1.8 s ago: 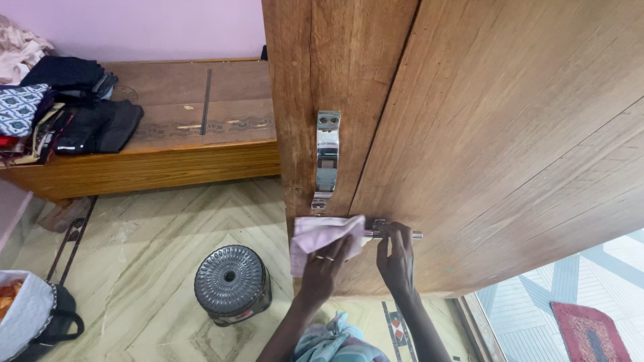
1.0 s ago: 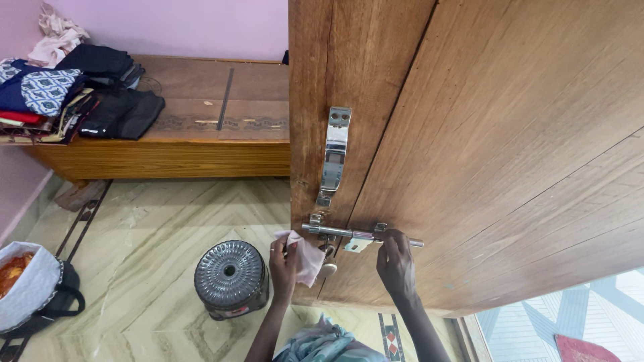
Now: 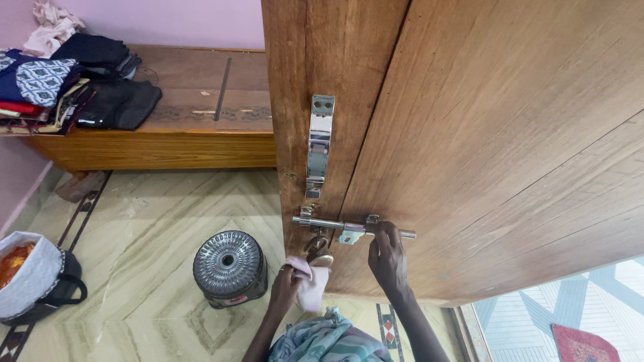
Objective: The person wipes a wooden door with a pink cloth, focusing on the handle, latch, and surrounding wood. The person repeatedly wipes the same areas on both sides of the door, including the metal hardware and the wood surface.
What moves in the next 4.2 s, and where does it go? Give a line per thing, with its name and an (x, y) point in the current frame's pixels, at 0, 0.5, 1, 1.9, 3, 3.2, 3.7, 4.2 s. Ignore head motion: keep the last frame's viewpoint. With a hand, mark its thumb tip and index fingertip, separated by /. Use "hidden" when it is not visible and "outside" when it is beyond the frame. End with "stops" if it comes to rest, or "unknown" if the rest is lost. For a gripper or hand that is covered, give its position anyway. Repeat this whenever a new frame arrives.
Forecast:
pink cloth: (310, 283) (346, 282) (391, 259) (403, 230) (338, 227) (356, 223) (360, 183) (418, 148)
wooden door: (438, 146) (457, 134) stops
left hand: (304, 275)/(301, 266) (322, 274)/(314, 263) (338, 264)/(314, 247) (304, 239)/(329, 248) (334, 271)/(309, 248) (323, 270)/(297, 244) (358, 227)/(362, 213) (387, 183)/(402, 156)
right hand: (377, 239)/(370, 226) (350, 290)/(353, 254) (393, 258)/(419, 227) (406, 232)/(437, 204) (339, 245)/(337, 219) (371, 224)/(369, 208) (340, 205)/(338, 179) (407, 164)/(406, 147)

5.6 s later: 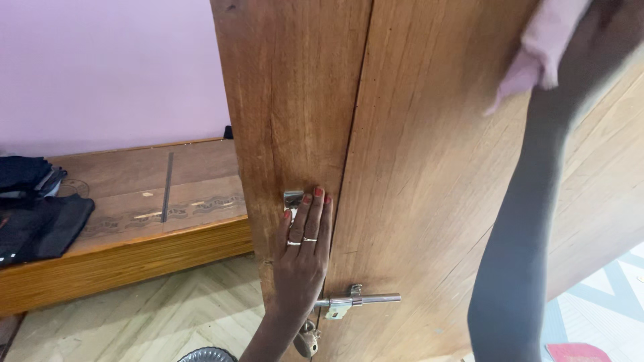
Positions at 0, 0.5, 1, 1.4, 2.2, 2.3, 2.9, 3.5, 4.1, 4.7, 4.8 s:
pink cloth: (543, 45) (357, 253) (368, 206) (492, 156) outside outside (458, 214) (348, 309) (376, 310) (299, 291) (282, 299)
left hand: (323, 228)/(327, 197) (329, 235)/(331, 199) (328, 240)/(332, 205) (326, 241)/(329, 206) (400, 226)/(390, 186) (399, 225)/(391, 189) (387, 262)/(372, 236) (373, 308)/(357, 281) (377, 310)/(373, 283) (294, 285)/(291, 270) (272, 287)/(269, 274)
right hand: (574, 19)/outside (366, 253)/(368, 234) (371, 224)/(371, 201) (486, 164)/(529, 144) unknown

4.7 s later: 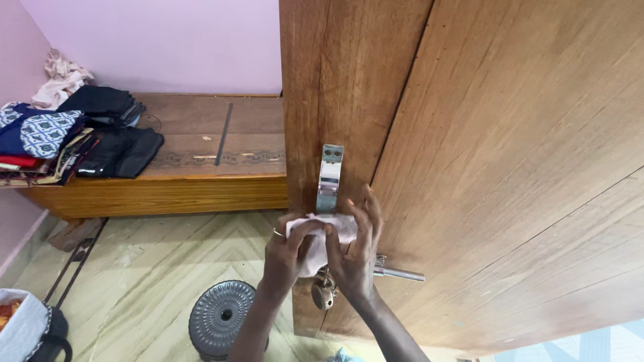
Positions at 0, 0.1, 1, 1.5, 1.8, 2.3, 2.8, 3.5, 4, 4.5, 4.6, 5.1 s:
pink cloth: (320, 236) (304, 241) (278, 211) (264, 288) (292, 356) outside outside outside outside outside outside outside
wooden door: (453, 171) (453, 171) (450, 177) (444, 198) (508, 259) outside outside outside outside outside outside outside
left hand: (317, 233)/(316, 217) (296, 231)/(295, 218) (271, 183)/(277, 164) (277, 253)/(285, 240) (318, 330)/(331, 313) outside outside outside outside outside outside outside
right hand: (329, 225)/(350, 200) (318, 231)/(344, 204) (304, 240)/(337, 209) (309, 293)/(351, 269) outside outside outside outside outside outside outside outside

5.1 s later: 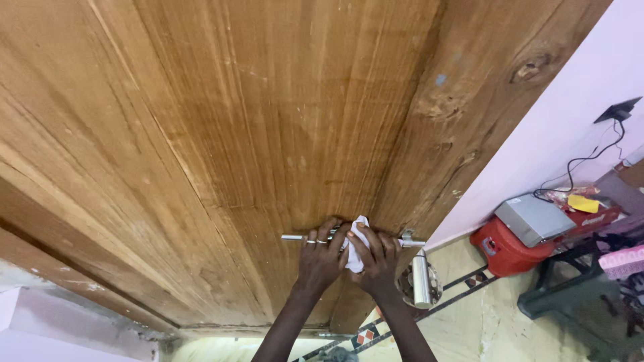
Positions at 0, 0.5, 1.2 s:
pink cloth: (356, 243) (362, 241) (369, 242)
wooden door: (282, 151) (282, 155) (283, 171)
right hand: (350, 253)/(351, 235) (356, 247)/(358, 231) (364, 255)/(366, 235)

